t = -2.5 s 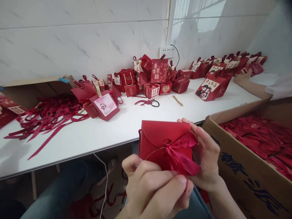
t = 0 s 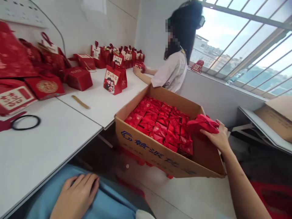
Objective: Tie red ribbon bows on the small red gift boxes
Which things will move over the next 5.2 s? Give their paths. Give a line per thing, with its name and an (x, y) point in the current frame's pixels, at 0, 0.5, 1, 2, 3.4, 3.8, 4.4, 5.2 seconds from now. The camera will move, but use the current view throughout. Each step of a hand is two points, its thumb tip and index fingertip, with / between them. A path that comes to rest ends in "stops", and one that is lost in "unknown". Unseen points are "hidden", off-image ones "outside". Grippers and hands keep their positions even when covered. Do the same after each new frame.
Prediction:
small red gift box with ribbon bow: (203, 127) (198, 149) (186, 150) hidden hidden hidden hidden hidden
right hand: (200, 129)/(214, 121) (200, 154)/(200, 136) (189, 149)/(188, 148) unknown

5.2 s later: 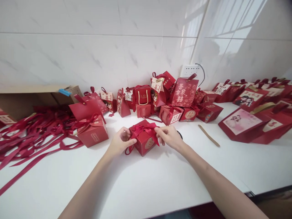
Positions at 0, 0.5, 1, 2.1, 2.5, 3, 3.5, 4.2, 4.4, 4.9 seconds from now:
small red gift box with round gold emblem: (144, 137) (145, 135) (145, 135) (144, 137) (142, 138) (147, 141) (146, 140) (146, 145) (142, 146) (144, 149)
left hand: (136, 138)/(129, 136) (132, 134)/(130, 138) (129, 131)/(129, 131) (88, 123)/(89, 129) (88, 105)/(92, 114) (112, 68)/(131, 72) (90, 72)/(99, 86) (138, 136)/(131, 143) (134, 137)/(128, 145) (130, 142)/(125, 151)
right hand: (154, 128)/(160, 141) (154, 128)/(157, 137) (154, 129)/(157, 138) (188, 109)/(191, 116) (180, 93)/(182, 98) (167, 62)/(146, 75) (187, 76)/(198, 110) (154, 136)/(159, 140) (155, 137)/(159, 142) (162, 143)/(162, 146)

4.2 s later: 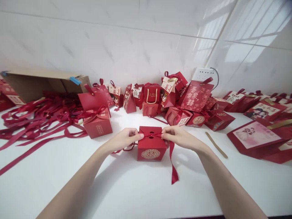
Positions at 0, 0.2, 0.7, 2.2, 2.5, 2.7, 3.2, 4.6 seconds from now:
small red gift box with round gold emblem: (151, 145) (148, 146) (149, 148) (155, 152) (155, 154) (156, 154) (154, 152) (152, 157)
left hand: (144, 135)/(136, 140) (141, 135)/(132, 142) (135, 139)/(128, 148) (135, 141)/(129, 145) (95, 124)/(95, 132) (72, 136)/(80, 135) (112, 151)/(118, 146) (148, 141)/(148, 136)
right hand: (161, 136)/(166, 142) (162, 138)/(165, 144) (168, 145)/(167, 148) (154, 136)/(150, 135) (154, 138)/(152, 136) (154, 138)/(151, 137) (154, 136)/(151, 135) (149, 142)/(147, 140)

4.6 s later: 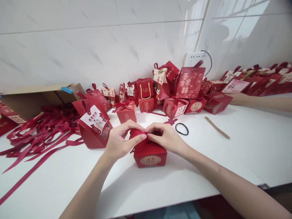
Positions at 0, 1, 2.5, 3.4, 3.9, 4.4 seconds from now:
small red gift box with round gold emblem: (150, 150) (150, 154) (149, 154) (149, 152) (151, 154) (152, 190)
left hand: (144, 135)/(143, 131) (144, 136)/(143, 138) (143, 133)/(140, 147) (136, 133)/(130, 145) (136, 148)/(140, 155) (130, 202)/outside
right hand: (146, 136)/(144, 135) (147, 135)/(148, 126) (149, 141)/(150, 140) (159, 137)/(159, 141) (161, 148)/(160, 149) (174, 194)/(170, 201)

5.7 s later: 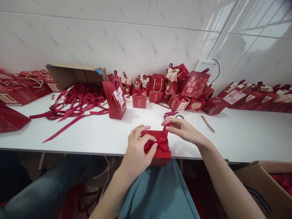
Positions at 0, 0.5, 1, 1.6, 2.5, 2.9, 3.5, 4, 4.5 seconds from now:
left hand: (153, 143)/(156, 142) (152, 142)/(154, 141) (145, 139)/(140, 148) (145, 139)/(140, 148) (143, 138)/(138, 146) (142, 138)/(137, 146) (147, 139)/(143, 141) (145, 140)/(150, 140) (147, 142)/(157, 140)
right hand: (164, 128)/(163, 128) (165, 122)/(167, 123) (163, 146)/(167, 150) (168, 140)/(173, 150) (170, 141)/(174, 150) (171, 144)/(174, 151) (143, 134)/(143, 131) (145, 132)/(145, 132) (146, 131)/(145, 131)

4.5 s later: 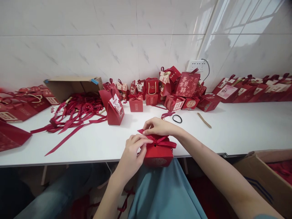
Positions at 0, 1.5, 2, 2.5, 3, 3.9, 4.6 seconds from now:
small red gift box with round gold emblem: (158, 151) (158, 148) (158, 147) (157, 147) (157, 147) (157, 136) (158, 138)
left hand: (145, 144)/(155, 141) (144, 145)/(159, 138) (144, 140)/(152, 132) (145, 140)/(140, 150) (137, 136)/(140, 142) (149, 128)/(144, 123) (153, 145)/(148, 128)
right hand: (144, 134)/(143, 134) (154, 125)/(161, 130) (169, 131)/(178, 145) (168, 140)/(176, 150) (172, 150)/(170, 149) (171, 132)/(173, 122) (164, 147)/(168, 121)

